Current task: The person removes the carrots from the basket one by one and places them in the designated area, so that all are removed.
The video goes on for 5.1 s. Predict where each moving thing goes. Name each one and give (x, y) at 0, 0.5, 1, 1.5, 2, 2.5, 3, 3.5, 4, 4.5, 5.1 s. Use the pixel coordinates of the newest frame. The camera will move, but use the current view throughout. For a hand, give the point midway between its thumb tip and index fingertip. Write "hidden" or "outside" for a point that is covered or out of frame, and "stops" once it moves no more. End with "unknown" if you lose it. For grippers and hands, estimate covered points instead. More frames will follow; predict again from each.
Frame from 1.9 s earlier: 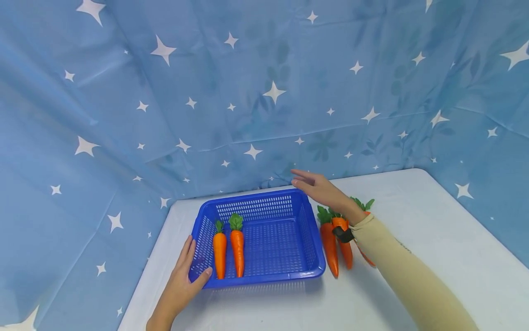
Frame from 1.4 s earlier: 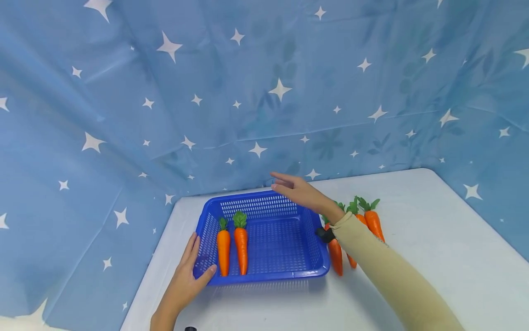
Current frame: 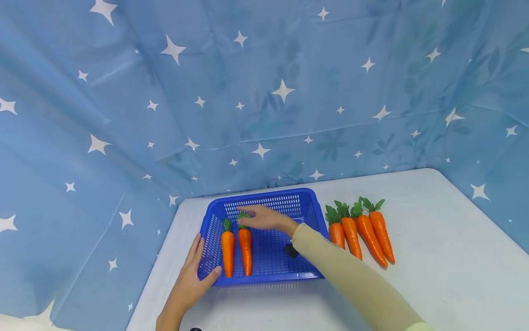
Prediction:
dark orange toy carrot: (246, 246) (245, 248) (249, 248) (249, 248) (249, 247) (255, 245) (255, 244) (256, 239) (262, 231) (275, 220) (292, 209)
right hand: (240, 218) (237, 232) (238, 236) (240, 240) (244, 242) (251, 239) (252, 239) (253, 231) (258, 222) (273, 210) (291, 198)

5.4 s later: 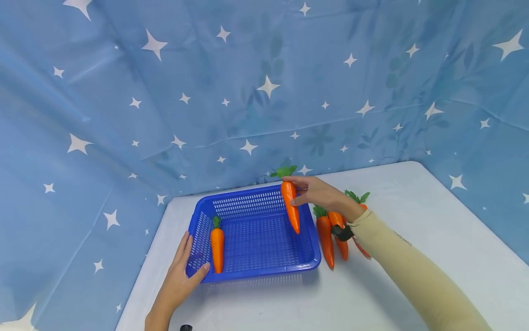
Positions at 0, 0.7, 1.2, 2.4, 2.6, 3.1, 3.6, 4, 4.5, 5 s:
dark orange toy carrot: (291, 202) (316, 203) (338, 203) (379, 214) (381, 219) (378, 219) (376, 220) (378, 222) (375, 219) (375, 219)
right hand: (290, 191) (317, 192) (340, 192) (384, 204) (386, 209) (383, 210) (380, 211) (381, 209) (382, 201) (385, 188)

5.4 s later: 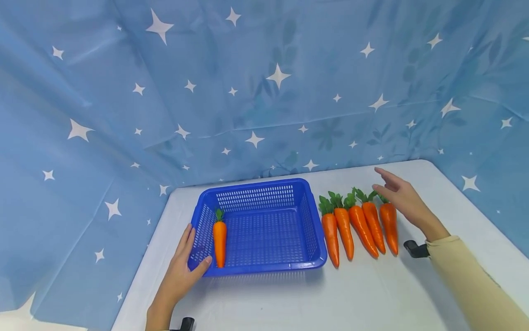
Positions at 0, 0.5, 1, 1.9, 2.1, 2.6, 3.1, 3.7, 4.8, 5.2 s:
right hand: (380, 177) (339, 170) (304, 169) (252, 183) (243, 189) (227, 201) (220, 215) (218, 228) (215, 236) (215, 236)

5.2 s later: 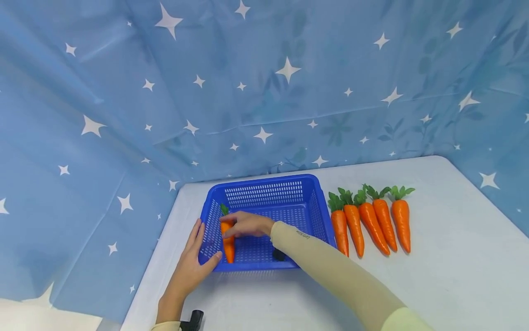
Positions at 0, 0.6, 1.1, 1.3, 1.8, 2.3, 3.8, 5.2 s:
light orange toy carrot: (228, 236) (228, 236) (228, 236) (229, 235) (230, 233) (234, 224) (275, 200) (352, 201)
right hand: (223, 232) (224, 232) (225, 231) (225, 229) (226, 224) (231, 216) (274, 190) (355, 189)

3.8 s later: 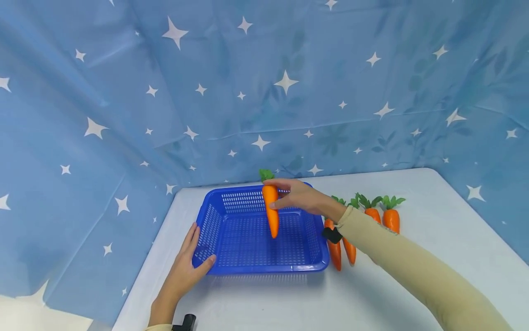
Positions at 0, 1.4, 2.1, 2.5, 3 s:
light orange toy carrot: (271, 205) (344, 207) (392, 221) (409, 226) (414, 236)
right hand: (270, 195) (347, 196) (396, 209) (413, 216) (415, 226)

